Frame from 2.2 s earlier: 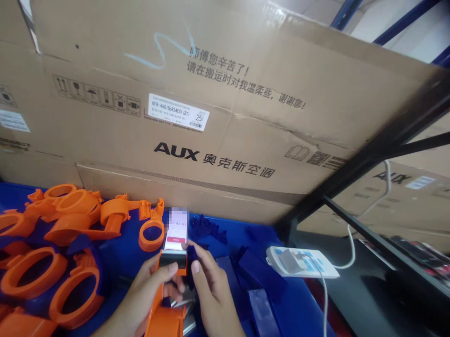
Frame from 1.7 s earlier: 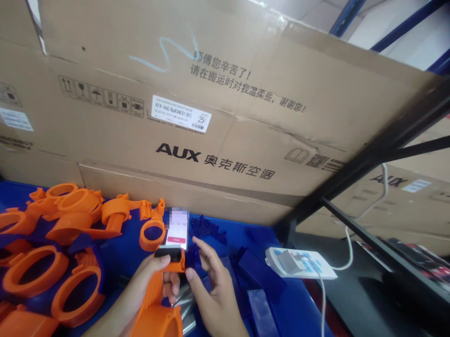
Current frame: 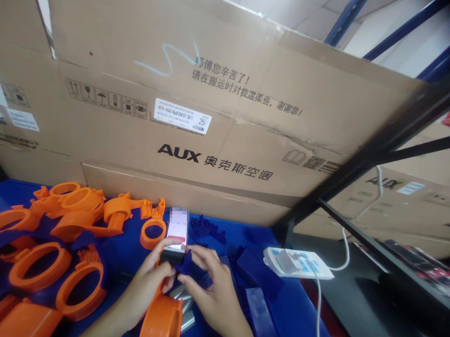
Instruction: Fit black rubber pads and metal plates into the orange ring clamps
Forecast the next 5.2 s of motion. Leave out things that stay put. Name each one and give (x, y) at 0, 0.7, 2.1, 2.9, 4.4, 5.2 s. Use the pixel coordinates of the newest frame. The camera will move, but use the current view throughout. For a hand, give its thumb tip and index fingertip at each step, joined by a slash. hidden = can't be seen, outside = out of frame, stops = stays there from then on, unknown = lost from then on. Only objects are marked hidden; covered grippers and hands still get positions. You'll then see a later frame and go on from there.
orange ring clamp with black pad: (162, 303) (161, 303) (159, 309) (158, 316) (161, 289) (165, 295)
small blue end cap: (186, 263) (184, 263) (184, 266) (187, 282) (154, 235) (162, 239)
left hand: (177, 256)/(181, 241) (176, 257)/(180, 240) (173, 260)/(180, 239) (180, 282)/(182, 231) (160, 235)/(172, 236) (172, 240)/(175, 241)
right hand: (184, 275)/(186, 244) (183, 276)/(186, 246) (183, 277)/(184, 248) (191, 279)/(192, 248) (226, 259)/(230, 249) (235, 246)/(233, 243)

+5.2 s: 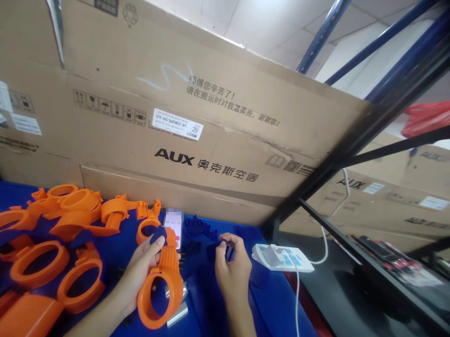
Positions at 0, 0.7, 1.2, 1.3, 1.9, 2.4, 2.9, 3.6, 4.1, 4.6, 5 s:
orange ring clamp with black pad: (162, 285) (162, 295) (164, 283) (165, 282) (166, 280) (167, 260) (167, 246) (167, 245) (165, 250) (171, 284) (184, 265)
small blue end cap: (158, 235) (158, 244) (160, 240) (162, 241) (160, 242) (153, 253) hidden hidden hidden hidden hidden
long blue plastic cover: (226, 251) (184, 254) (183, 255) (183, 255) (182, 255) (182, 258) (177, 260) (176, 260) (180, 260) (181, 243) (196, 232)
left hand: (167, 235)/(170, 237) (165, 241)/(179, 248) (166, 240)/(164, 228) (165, 241)/(161, 226) (165, 241)/(160, 224) (159, 248)/(158, 226) (168, 253)/(158, 230) (167, 252)/(156, 232) (164, 251)/(161, 227) (168, 246)/(171, 230) (175, 260)/(177, 232)
right hand: (225, 240)/(223, 238) (185, 261)/(182, 241) (179, 264)/(181, 239) (178, 264)/(180, 239) (178, 263)/(179, 240) (177, 270)/(183, 241) (176, 274)/(172, 257) (176, 275)/(173, 257) (179, 273)/(182, 249) (187, 258)/(182, 243) (200, 242)/(195, 229)

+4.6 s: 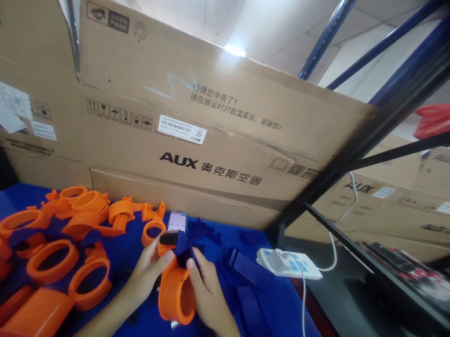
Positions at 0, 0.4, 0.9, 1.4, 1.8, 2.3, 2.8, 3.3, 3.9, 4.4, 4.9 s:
orange ring clamp with black pad: (175, 285) (187, 265) (132, 279) (120, 242) (125, 240) (121, 255) (121, 250) (121, 245) stops
long blue plastic cover: (185, 245) (199, 234) hidden hidden hidden hidden hidden (136, 216) stops
orange ring clamp: (154, 229) (154, 229) (154, 229) (154, 229) (154, 229) (154, 229) (158, 227) (202, 263) (164, 267) (149, 263) (147, 261)
left hand: (172, 247)/(175, 232) (179, 261)/(181, 234) (122, 272)/(129, 248) (109, 235)/(113, 238) (107, 232)/(113, 236) (130, 233)/(129, 234) (159, 235)/(166, 215) (181, 304)/(214, 294) (173, 237)/(174, 241) (157, 225)/(155, 238) (153, 225)/(153, 239)
right hand: (190, 260)/(185, 245) (204, 245)/(198, 232) (203, 254)/(181, 243) (205, 257)/(182, 249) (202, 262)/(177, 259) (199, 264)/(176, 261) (200, 263)/(178, 258) (213, 241)/(209, 232) (204, 243)/(193, 241) (185, 285)/(177, 281) (185, 272)/(181, 265)

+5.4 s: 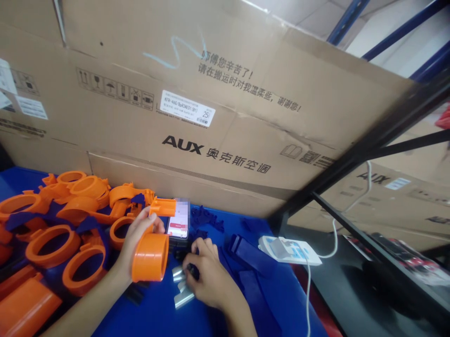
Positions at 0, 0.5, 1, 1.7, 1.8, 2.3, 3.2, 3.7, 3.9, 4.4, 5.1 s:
orange ring clamp: (153, 247) (154, 249) (161, 263) (167, 282) (167, 282) (171, 284) (170, 280) (170, 278) (165, 267) (164, 266) (176, 280)
silver metal plate: (179, 271) (179, 265) (201, 237) (204, 235) (204, 235) (202, 235) (192, 228) (182, 223) (172, 214) (170, 213) hidden
black rubber pad: hidden hidden hidden hidden hidden hidden hidden (186, 253) (186, 253) (188, 254) (195, 237)
left hand: (158, 213)/(157, 226) (162, 213)/(159, 226) (172, 222)/(171, 221) (181, 234)/(183, 235) (182, 235)/(183, 235) (184, 235)/(186, 239) (180, 234)/(184, 235) (178, 230)/(179, 237) (169, 223)/(165, 240) (168, 222)/(163, 238) (185, 241)/(185, 234)
right hand: (191, 272)/(186, 271) (186, 266)/(183, 266) (207, 237)/(202, 244) (213, 233)/(209, 242) (213, 233)/(210, 244) (210, 233)/(207, 245) (207, 237)/(200, 249) (205, 239)/(200, 226) (213, 236)/(210, 227) (192, 257)/(186, 247) (197, 245)/(195, 231)

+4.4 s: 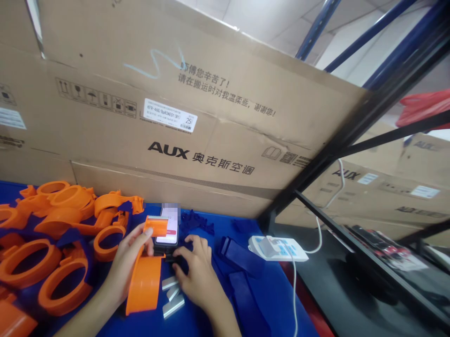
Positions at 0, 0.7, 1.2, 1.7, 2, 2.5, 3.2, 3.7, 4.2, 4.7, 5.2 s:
orange ring clamp: (146, 272) (160, 287) (167, 283) (158, 286) (155, 283) (155, 283) (157, 287) (155, 288) (152, 289) (150, 290) (153, 289)
silver metal plate: (157, 218) hidden hidden (163, 239) (159, 236) stops
black rubber pad: (176, 259) (179, 241) (181, 242) (167, 242) (162, 238) stops
small blue end cap: hidden hidden hidden hidden hidden (192, 247) (194, 250) (185, 244) (178, 245) stops
left hand: (154, 227)/(149, 244) (172, 246)/(173, 239) (178, 254)/(177, 241) (166, 243)/(164, 257) (161, 237)/(162, 257) (163, 237)/(163, 253) (165, 240)/(163, 252) (164, 240)/(168, 257) unknown
right hand: (181, 262)/(175, 252) (185, 249)/(182, 235) (185, 256)/(181, 236) (183, 258)/(176, 241) (194, 248)/(195, 230) (194, 251)/(191, 243) (197, 253)/(193, 244) (186, 249)/(185, 236) (183, 252)/(178, 235) (186, 249)/(186, 236) (181, 256)/(183, 239)

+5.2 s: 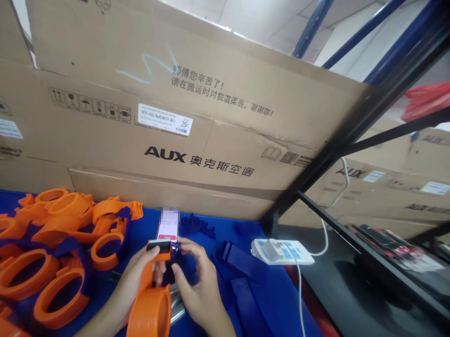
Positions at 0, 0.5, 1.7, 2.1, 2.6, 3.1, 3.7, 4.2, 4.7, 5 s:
orange ring clamp: (150, 300) (149, 303) (147, 304) (147, 304) (149, 305) (149, 306) (147, 317) (153, 310) (155, 313) (153, 310)
black rubber pad: (161, 247) (164, 249) (162, 252) (161, 252) (161, 252) (160, 254) (169, 270) hidden hidden hidden
small blue end cap: (176, 252) (175, 254) (173, 259) (173, 256) (174, 257) (173, 262) (178, 280) (172, 261) stops
left hand: (162, 245)/(163, 261) (163, 246)/(164, 268) (163, 254)/(165, 265) (163, 254)/(166, 267) (167, 256)/(167, 264) (170, 260)/(174, 250) (172, 278)/(180, 243) (173, 260)/(178, 243) (175, 268)/(180, 244) (174, 266)/(181, 245)
right hand: (179, 263)/(181, 245) (180, 265)/(177, 249) (180, 270)/(171, 259) (181, 269)/(174, 269) (182, 269)/(175, 271) (178, 274)/(171, 267) (180, 281)/(180, 254) (178, 269)/(180, 241) (178, 273)/(181, 248) (178, 269)/(181, 246)

